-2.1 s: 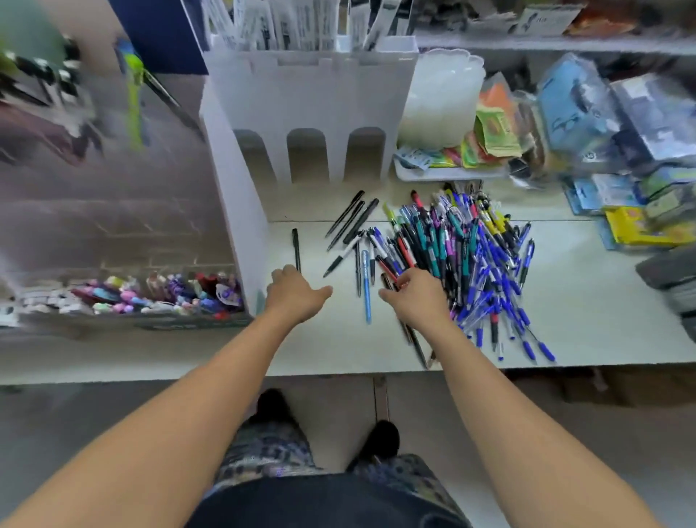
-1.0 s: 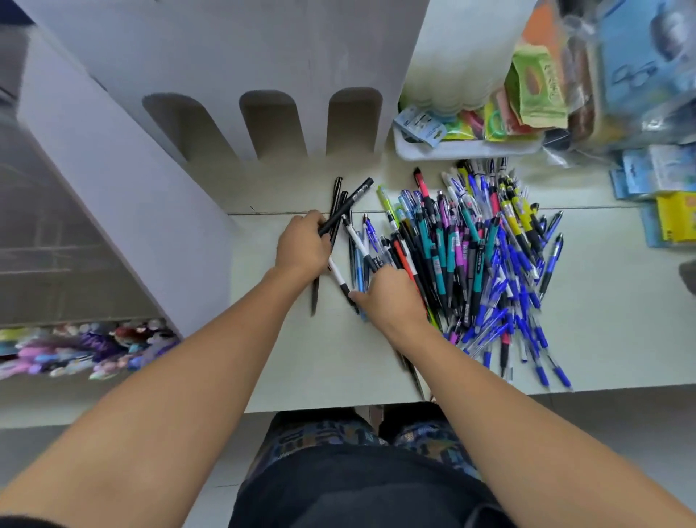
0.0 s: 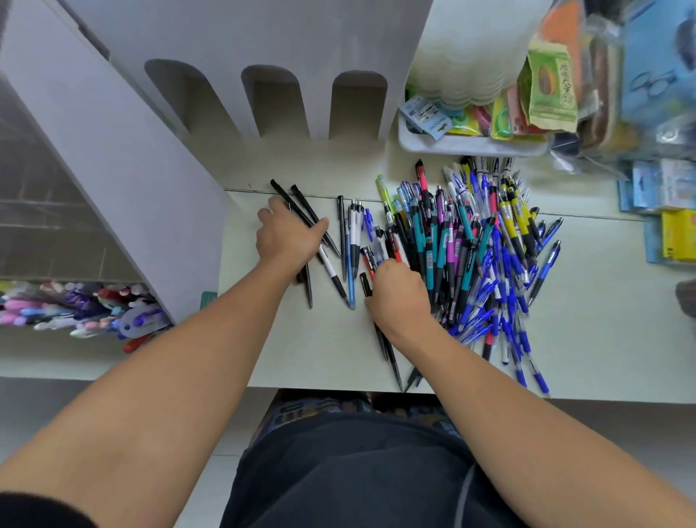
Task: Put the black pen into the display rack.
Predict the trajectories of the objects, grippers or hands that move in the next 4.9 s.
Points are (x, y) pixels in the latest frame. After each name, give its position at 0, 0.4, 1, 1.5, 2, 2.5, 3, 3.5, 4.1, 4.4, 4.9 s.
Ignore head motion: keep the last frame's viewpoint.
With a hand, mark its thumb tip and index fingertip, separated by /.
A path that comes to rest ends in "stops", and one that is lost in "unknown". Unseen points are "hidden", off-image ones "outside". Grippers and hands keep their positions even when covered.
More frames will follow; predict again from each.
bunch of black, red and white pens: (309, 234) (311, 256) (298, 266) (290, 252) (288, 223) (342, 238) (350, 253) (315, 221) (348, 203) (342, 207) (274, 280)
blue ballpoint pen: (370, 231) (370, 231) (370, 231) (370, 231) (370, 231) (370, 231) (430, 222) (302, 185) (316, 154) (322, 210) (302, 209)
red pens: hidden hidden (372, 250) (372, 250) (372, 250) (372, 250) (388, 247) (343, 239) (383, 229) (369, 233) (259, 323)
thick black pen with label: (293, 232) (293, 239) (293, 251) (292, 239) (287, 205) (323, 206) hidden hidden hidden hidden hidden
left hand: (326, 218)/(278, 203) (320, 243)/(299, 198) (303, 286)/(288, 258) (288, 261)/(278, 257) (291, 224)/(285, 225) (383, 233)/(319, 221) (367, 244)/(345, 242) (333, 213)/(322, 209) (371, 201)/(357, 196) (362, 218)/(353, 206) (299, 277)/(288, 265)
right hand: (382, 293)/(385, 284) (365, 248)/(378, 232) (371, 323)/(384, 314) (383, 316)/(388, 311) (359, 259)/(377, 275) (411, 252)/(416, 272) (391, 256)/(394, 270) (364, 242)/(351, 257) (421, 234)/(366, 241) (413, 220)/(400, 230) (314, 230)/(306, 205)

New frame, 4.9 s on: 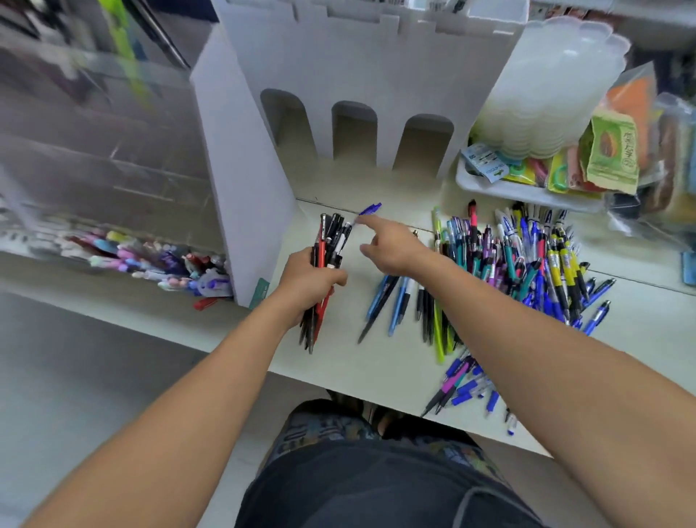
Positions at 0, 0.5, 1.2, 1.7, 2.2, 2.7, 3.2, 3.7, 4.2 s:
bunch of black, red and white pens: (323, 278) (311, 281) (230, 244) (59, 209) outside outside outside outside outside
blue ballpoint pen: (364, 214) (352, 246) (252, 251) (92, 188) outside outside stops
white pen with black grip: hidden hidden hidden hidden outside outside outside outside (9, 22)
red pens: (321, 285) (278, 284) outside outside outside outside outside outside outside
left hand: (345, 280)/(338, 268) (332, 271)/(331, 266) (270, 229)/(257, 221) (87, 185)/(72, 181) outside outside outside outside outside/(8, 168)
right hand: (366, 242)/(363, 221) (352, 257)/(362, 245) (256, 250)/(266, 204) (98, 123)/(90, 128) outside outside outside outside outside

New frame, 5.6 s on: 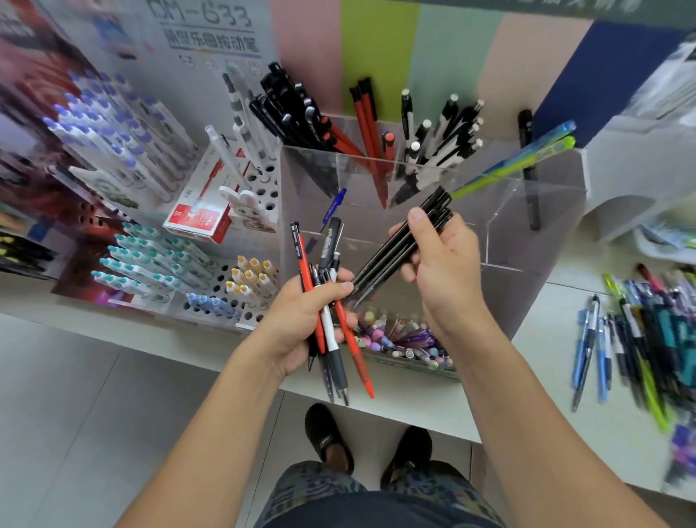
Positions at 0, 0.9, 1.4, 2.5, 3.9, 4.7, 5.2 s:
bunch of black, red and white pens: (326, 308) (262, 219) (264, 220) (345, 302) (310, 260) (367, 308) (358, 274)
bunch of slim black pens: (400, 246) outside (320, 102) (301, 122) stops
red pens: (328, 310) (271, 219) (270, 220) (374, 285) (369, 120) (367, 151) (367, 151)
pair of slim black pens: hidden hidden hidden (341, 290) (307, 250) (372, 300) (376, 264)
thick black pen with label: (327, 250) (246, 140) (246, 141) (366, 250) (328, 200) (392, 267) (382, 231)
left hand: (352, 286)/(353, 279) (291, 179)/(289, 174) (289, 180)/(290, 172) (392, 303)/(381, 303) (348, 245)/(336, 239) (390, 303)/(395, 279) (395, 281)/(386, 262)
right hand: (415, 214)/(411, 225) outside (288, 84)/(323, 96) (421, 218)/(410, 240) (347, 102)/(364, 102) (377, 274)/(383, 273) (391, 234)/(391, 238)

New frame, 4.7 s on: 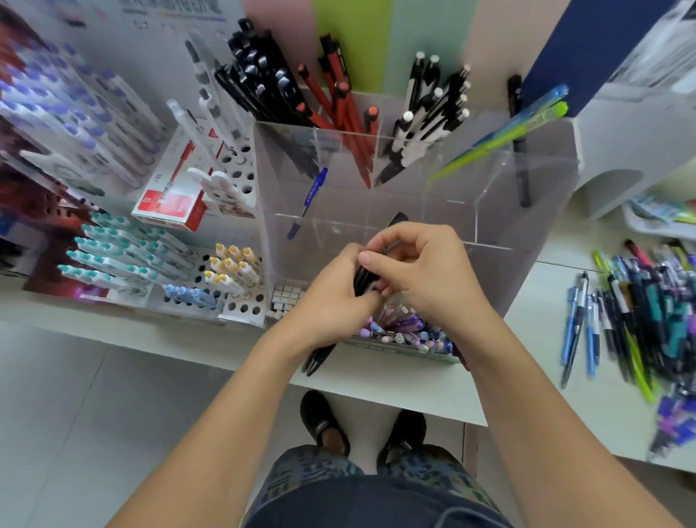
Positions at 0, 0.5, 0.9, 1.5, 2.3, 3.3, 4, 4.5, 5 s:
bunch of black, red and white pens: (353, 294) (343, 259) (235, 211) (240, 193) (337, 285) (342, 267) (414, 277) (428, 276) (441, 263)
pair of slim black pens: (359, 285) (361, 247) (353, 51) (288, 65) (287, 87) stops
thick black pen with label: (378, 250) (366, 213) (234, 153) (236, 128) (386, 214) (435, 245) (481, 292) (474, 286) (474, 286)
left hand: (377, 287)/(382, 262) (382, 265)/(371, 245) (267, 171)/(266, 175) (272, 149)/(269, 140) (384, 281)/(389, 250) (368, 252)/(374, 234) (440, 265)/(441, 265) (452, 278)/(459, 272) (459, 278)/(463, 287)
right hand: (362, 258)/(368, 257) (376, 215)/(375, 219) outside (258, 8)/outside (400, 183)/(397, 204) (442, 227)/(445, 222) (486, 285)/(494, 273) (482, 258)/(479, 250) (488, 236)/(487, 224)

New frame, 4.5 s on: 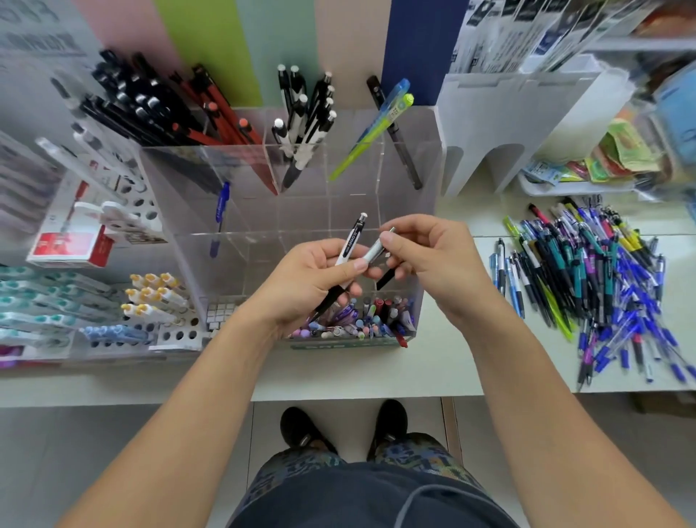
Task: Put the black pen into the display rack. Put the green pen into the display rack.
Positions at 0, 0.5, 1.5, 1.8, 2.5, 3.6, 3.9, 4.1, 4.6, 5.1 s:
bunch of black, red and white pens: (343, 267) (345, 251) (292, 132) (302, 125) hidden hidden hidden hidden hidden hidden
black capped pen: (395, 133) (395, 133) (395, 133) (395, 133) (457, 78) (390, 261) (390, 261) (390, 261) hidden hidden
neon green pen: (372, 136) (372, 136) (372, 136) (372, 136) (362, 100) (370, 139) (370, 139) hidden hidden hidden
bunch of teal, black and white pens: hidden hidden hidden hidden hidden (523, 275) (523, 275) (523, 275) (534, 277) (531, 287)
pile of assorted pens: (596, 283) (596, 283) (596, 283) (596, 283) (596, 283) (596, 283) (596, 283) (596, 283) (596, 283) outside
left hand: (362, 264)/(370, 257) (361, 262)/(370, 269) (283, 160)/(278, 120) (307, 163)/(298, 152) (360, 106)/(350, 87) (477, 302)/(468, 297) (521, 303)/(492, 310) (555, 285)/(487, 286) (580, 264)/(512, 263) (557, 271)/(534, 275)
right hand: (384, 240)/(381, 234) (379, 219)/(375, 209) (282, 83)/(283, 74) (432, 75)/(427, 72) (459, 67)/(458, 67) (491, 279)/(490, 280) (579, 297)/(591, 289) (613, 277)/(618, 273) (617, 246)/(613, 248) (604, 325)/(617, 324)

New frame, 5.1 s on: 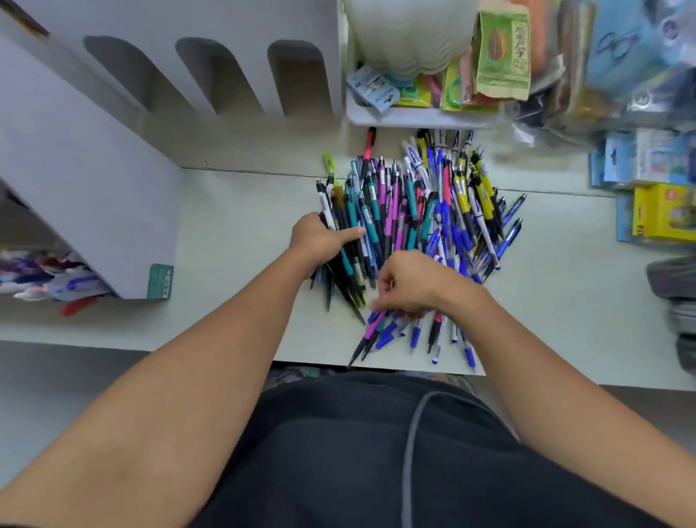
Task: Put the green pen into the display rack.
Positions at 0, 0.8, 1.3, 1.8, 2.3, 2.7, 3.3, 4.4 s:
bunch of teal, black and white pens: (339, 245) (274, 220) (227, 169) (196, 157) (228, 182) (289, 216) (333, 223) (310, 238)
pile of assorted pens: (424, 229) (420, 228) (411, 226) (405, 216) (416, 221) (418, 227) (433, 224) (426, 226)
left hand: (363, 229)/(345, 231) (295, 201)/(284, 193) (248, 155)/(231, 143) (220, 148)/(198, 127) (251, 168)/(234, 153) (311, 201)/(302, 190) (355, 214)/(345, 207) (333, 235)/(327, 221)
right hand: (373, 304)/(390, 304) (364, 269)/(370, 262) (268, 276)/(280, 253) (285, 266)/(288, 238) (327, 233)/(323, 194) (442, 211)/(480, 179) (559, 218)/(541, 223) (450, 319)/(482, 326)

